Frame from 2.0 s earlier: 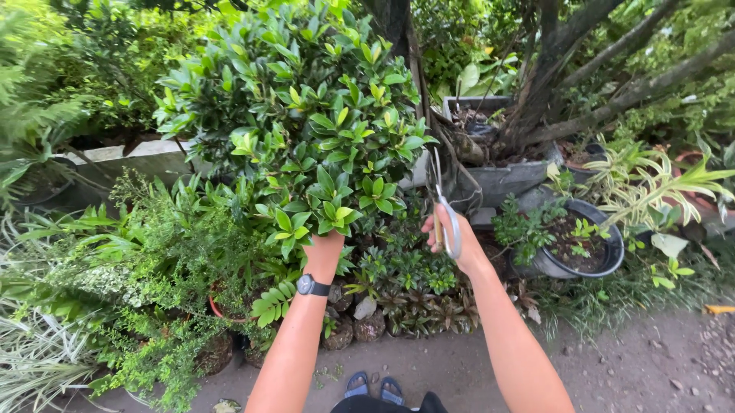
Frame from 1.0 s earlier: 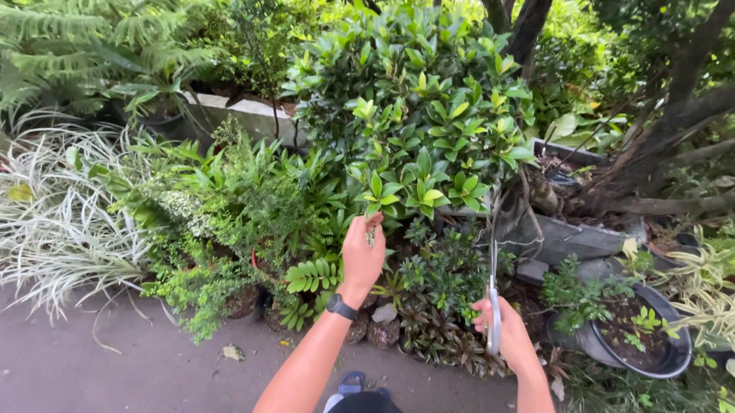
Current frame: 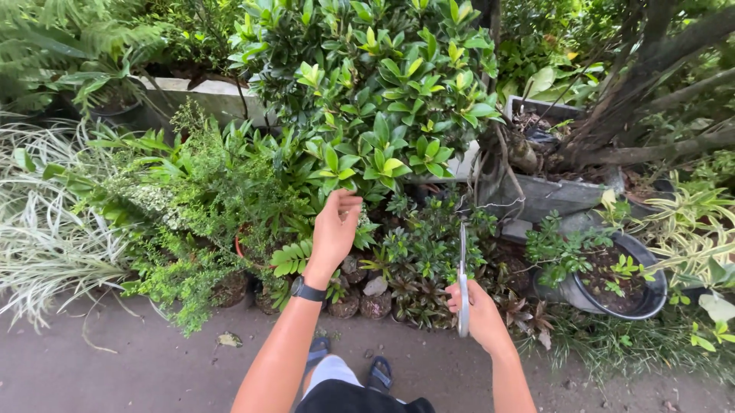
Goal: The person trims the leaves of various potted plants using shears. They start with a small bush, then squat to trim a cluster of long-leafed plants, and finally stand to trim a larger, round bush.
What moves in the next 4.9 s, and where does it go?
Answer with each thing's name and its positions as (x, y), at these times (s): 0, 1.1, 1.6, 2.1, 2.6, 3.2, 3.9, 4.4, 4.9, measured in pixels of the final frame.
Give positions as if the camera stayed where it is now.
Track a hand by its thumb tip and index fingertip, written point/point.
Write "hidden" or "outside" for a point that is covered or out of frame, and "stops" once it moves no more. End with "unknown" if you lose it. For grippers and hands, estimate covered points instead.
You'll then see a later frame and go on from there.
silver pruning shears: (463, 279) (308, 204) (308, 193) (319, 204) (324, 170) (302, 126) (298, 105) (299, 113) (281, 109)
left hand: (356, 206)/(352, 193) (235, 123)/(230, 127) (247, 108)/(250, 98) (254, 17)/outside (288, 20)/(293, 21) (240, 45)/(248, 40) outside outside outside
right hand: (454, 288)/(449, 286) (297, 213)/(299, 218) (297, 200)/(297, 198) (305, 210)/(307, 215) (307, 175)/(311, 177) (281, 154)/(305, 133) (279, 133)/(313, 113) (284, 140)/(314, 116) (266, 137)/(294, 115)

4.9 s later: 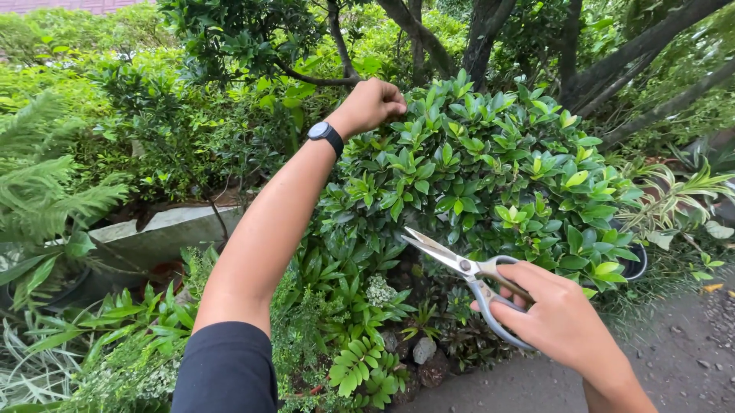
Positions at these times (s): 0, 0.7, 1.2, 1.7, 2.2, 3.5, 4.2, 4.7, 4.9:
silver pruning shears: (473, 271) (476, 289) (479, 310) (505, 338) (508, 377) (728, 395) outside (690, 362) (683, 354)
left hand: (403, 109)/(402, 108) (385, 115)/(381, 113) (403, 112)/(400, 123) (397, 202)/(398, 199) (417, 283)/(406, 279) (558, 369)/(605, 335) (576, 346)/(619, 318) (561, 350)/(579, 343) (561, 349)/(581, 343)
right hand: (481, 307)/(492, 271) (487, 322)/(496, 291) (480, 348)/(487, 321) (504, 376)/(512, 343) (509, 402)/(503, 375) outside outside outside outside

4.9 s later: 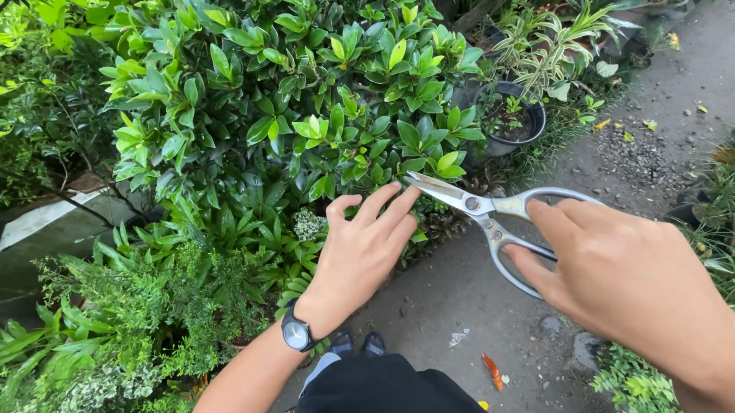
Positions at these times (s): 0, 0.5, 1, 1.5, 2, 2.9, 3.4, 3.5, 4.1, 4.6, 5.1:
silver pruning shears: (483, 210) (477, 200) (497, 181) (534, 208) (521, 209) (497, 211) (493, 210) (493, 210) (491, 208) stops
left hand: (391, 235)/(405, 224) (395, 236)/(409, 225) (397, 239)/(411, 224) (406, 238)/(441, 157) (408, 225)/(427, 172) (398, 223)/(431, 193) (397, 219)/(427, 192) (397, 219)/(427, 193) (398, 219)/(428, 191) (393, 219)/(429, 192) (389, 217)/(428, 190)
right hand: (513, 255)/(544, 227) (509, 245)/(540, 213) (529, 231)/(554, 187) (565, 252)/(593, 208) (555, 252)/(581, 209) (524, 254)/(547, 223) (519, 251)/(546, 228) (518, 250)/(544, 227) (515, 246)/(540, 223) stops

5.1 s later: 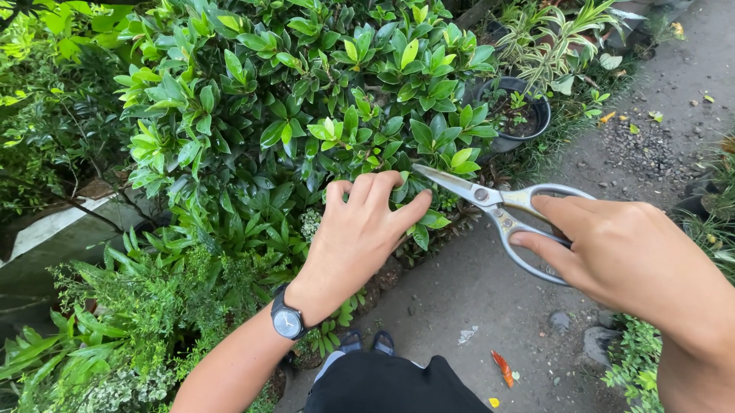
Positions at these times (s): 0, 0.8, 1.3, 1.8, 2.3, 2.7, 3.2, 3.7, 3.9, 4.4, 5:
silver pruning shears: (491, 201) (538, 225) (513, 223) (572, 198) (613, 144) (589, 141) (584, 135) (586, 134) (586, 133) (602, 123) (608, 112)
left hand: (387, 218)/(424, 189) (327, 146)/(325, 123) (406, 198)/(413, 163) (460, 184)/(455, 156) (519, 142)/(487, 162) (501, 134)/(501, 120) (496, 130)/(491, 122) (496, 128)/(491, 122) (498, 125)/(491, 119) (554, 164)/(585, 136) (499, 127)/(484, 108)
right hand: (515, 241)/(537, 214) (561, 270)/(583, 233) (534, 267)/(548, 229) (592, 235)/(614, 203) (644, 177)/(657, 137) (623, 171)/(637, 131) (623, 162)/(639, 129) (626, 163)/(654, 134) (628, 161)/(657, 138) (632, 152)/(647, 122) (646, 131)/(649, 98)

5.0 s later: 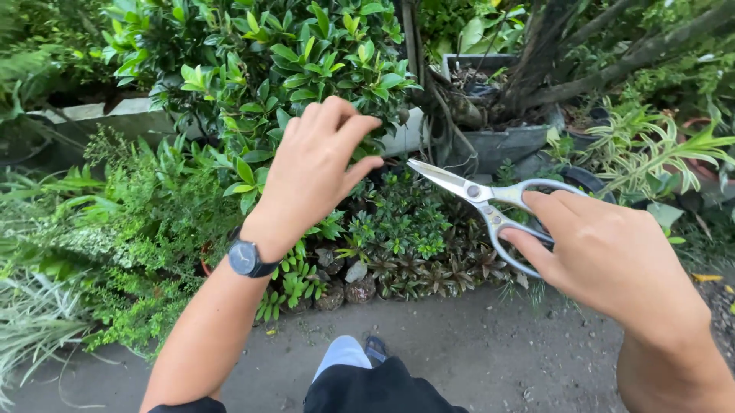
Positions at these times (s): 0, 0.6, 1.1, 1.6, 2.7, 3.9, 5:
silver pruning shears: (485, 197) (466, 193) (465, 199) (456, 193) (492, 186) (512, 128) (534, 112)
left hand: (376, 156)/(364, 130) (368, 167)/(361, 160) (354, 157)/(373, 151) (359, 156)/(375, 146) (374, 160)/(379, 138) (401, 151)/(423, 112) (397, 153)/(418, 114)
right hand: (508, 233)/(529, 206) (488, 228)/(506, 195) (491, 233)/(501, 199) (479, 227)/(486, 195) (508, 225)/(526, 200) (538, 162)/(542, 130) (555, 149)/(571, 119)

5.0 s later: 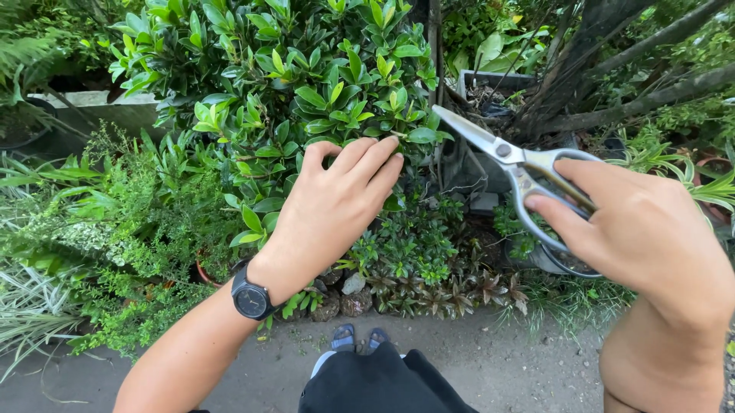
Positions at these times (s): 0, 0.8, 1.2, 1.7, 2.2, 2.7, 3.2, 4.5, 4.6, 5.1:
silver pruning shears: (514, 158) (489, 180) (486, 176) (517, 220) (516, 166) (501, 164) (500, 163) stops
left hand: (371, 190)/(393, 154) (386, 197)/(393, 159) (387, 195)/(394, 162) (394, 193)/(395, 163) (395, 193)/(398, 158) (395, 196)/(398, 160) (396, 195)/(400, 159) (400, 193)/(406, 127) stops
right hand: (533, 199)/(551, 169) (518, 218)/(538, 181) (513, 217)/(541, 184) (552, 256)/(573, 224) (542, 207)/(569, 167) (530, 203)/(557, 165) (530, 201)/(556, 164) (527, 195)/(556, 168) (526, 197)/(555, 175) (520, 196)/(544, 160)

